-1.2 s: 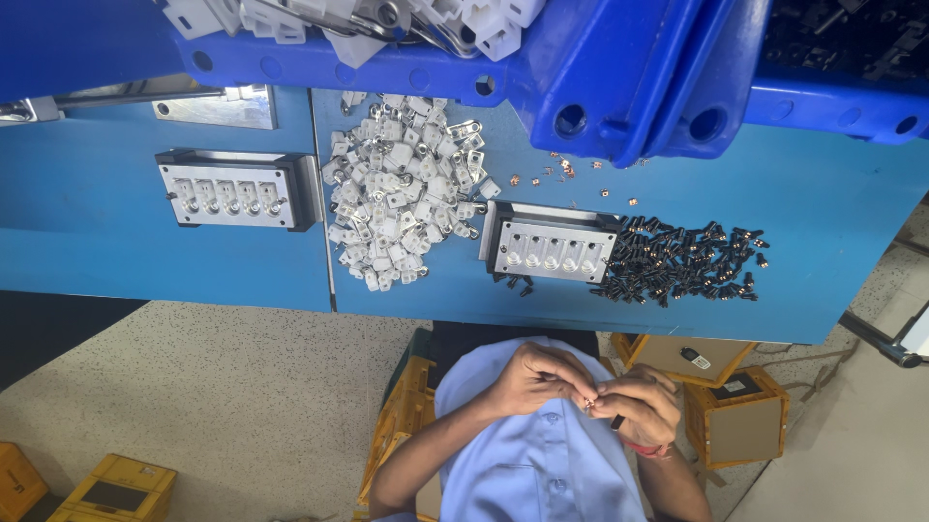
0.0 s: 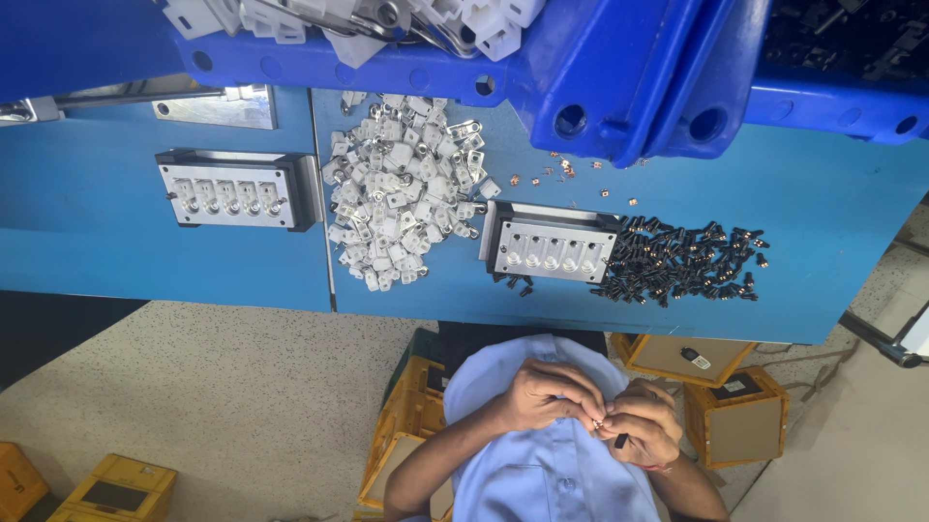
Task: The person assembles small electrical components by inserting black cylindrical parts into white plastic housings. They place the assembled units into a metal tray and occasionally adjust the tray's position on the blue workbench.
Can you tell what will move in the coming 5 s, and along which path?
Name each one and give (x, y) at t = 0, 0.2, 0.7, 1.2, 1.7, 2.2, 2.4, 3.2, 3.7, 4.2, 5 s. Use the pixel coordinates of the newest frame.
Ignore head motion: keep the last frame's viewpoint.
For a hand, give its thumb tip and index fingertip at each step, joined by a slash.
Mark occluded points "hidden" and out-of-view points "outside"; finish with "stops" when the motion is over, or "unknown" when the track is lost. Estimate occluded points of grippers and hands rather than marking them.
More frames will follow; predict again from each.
black cylindrical rod tool: (621, 441) (621, 441) (655, 448) (653, 419) (661, 472) (665, 476) (657, 477) (647, 322) (612, 306) (577, 316) (616, 315)
small copper contact: (597, 423) (597, 423) (577, 416) (578, 419) (598, 433) (618, 448) (614, 451) (625, 309) hidden hidden hidden
white plastic housing: hidden hidden hidden hidden hidden hidden hidden hidden hidden (430, 271) (476, 287)
left hand: (593, 423)/(595, 410) (593, 423)/(594, 410) (573, 414)/(568, 406) (568, 428)/(564, 414) (593, 436)/(598, 430) (599, 441)/(610, 428) (592, 442)/(606, 427) (518, 281)/(509, 259) (422, 295)/(390, 288) (439, 278)/(427, 275) (483, 295)/(480, 280)
right hand: (592, 425)/(610, 417) (597, 419)/(611, 416) (614, 444)/(617, 439) (625, 453)/(620, 432) (591, 447)/(621, 438) (593, 446)/(625, 442) (588, 453)/(626, 444) (613, 312)/(627, 300) (579, 304)/(584, 288) (551, 314)/(563, 303) (597, 305)/(605, 294)

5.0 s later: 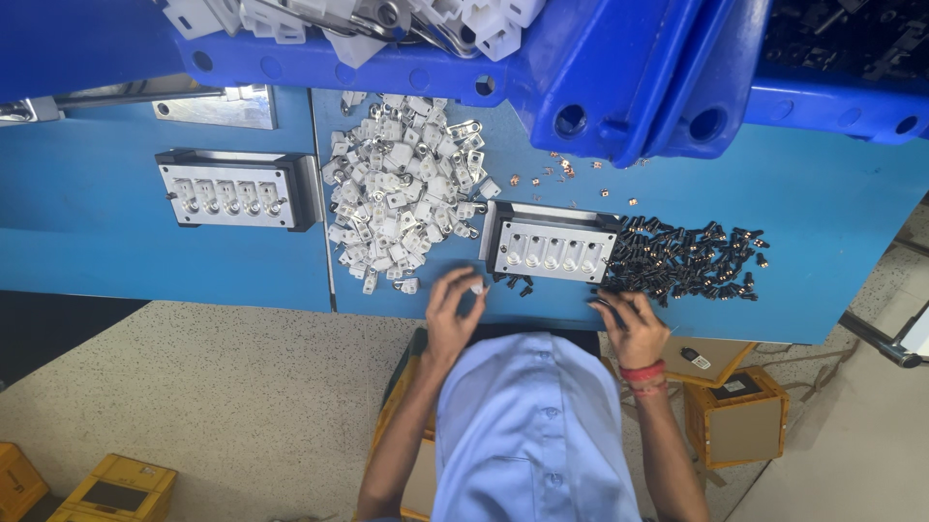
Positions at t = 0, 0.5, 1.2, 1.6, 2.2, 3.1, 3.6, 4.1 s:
black cylindrical rod tool: (615, 315) (592, 342) (548, 351) (574, 341) (627, 275) (580, 352) (562, 325) (549, 341)
white plastic housing: (476, 287) (554, 325) (525, 324) (549, 322) (593, 255) stops
white plastic housing: (408, 286) (408, 286) (408, 286) (408, 286) (407, 284) (547, 323) (538, 320) (526, 331)
left hand: (483, 295)/(480, 280) (544, 335)/(559, 313) (526, 329)/(536, 309) (551, 356)/(557, 307) (426, 295)/(414, 283) (543, 332)/(557, 313) (541, 329)/(552, 309) (532, 339)/(539, 314)
right hand: (597, 305)/(605, 294) (567, 344)/(580, 333) (555, 377)/(555, 373) (562, 348)/(569, 329) (607, 278)/(624, 256) (564, 343)/(577, 340) (577, 351)/(572, 340) (559, 379)/(551, 366)

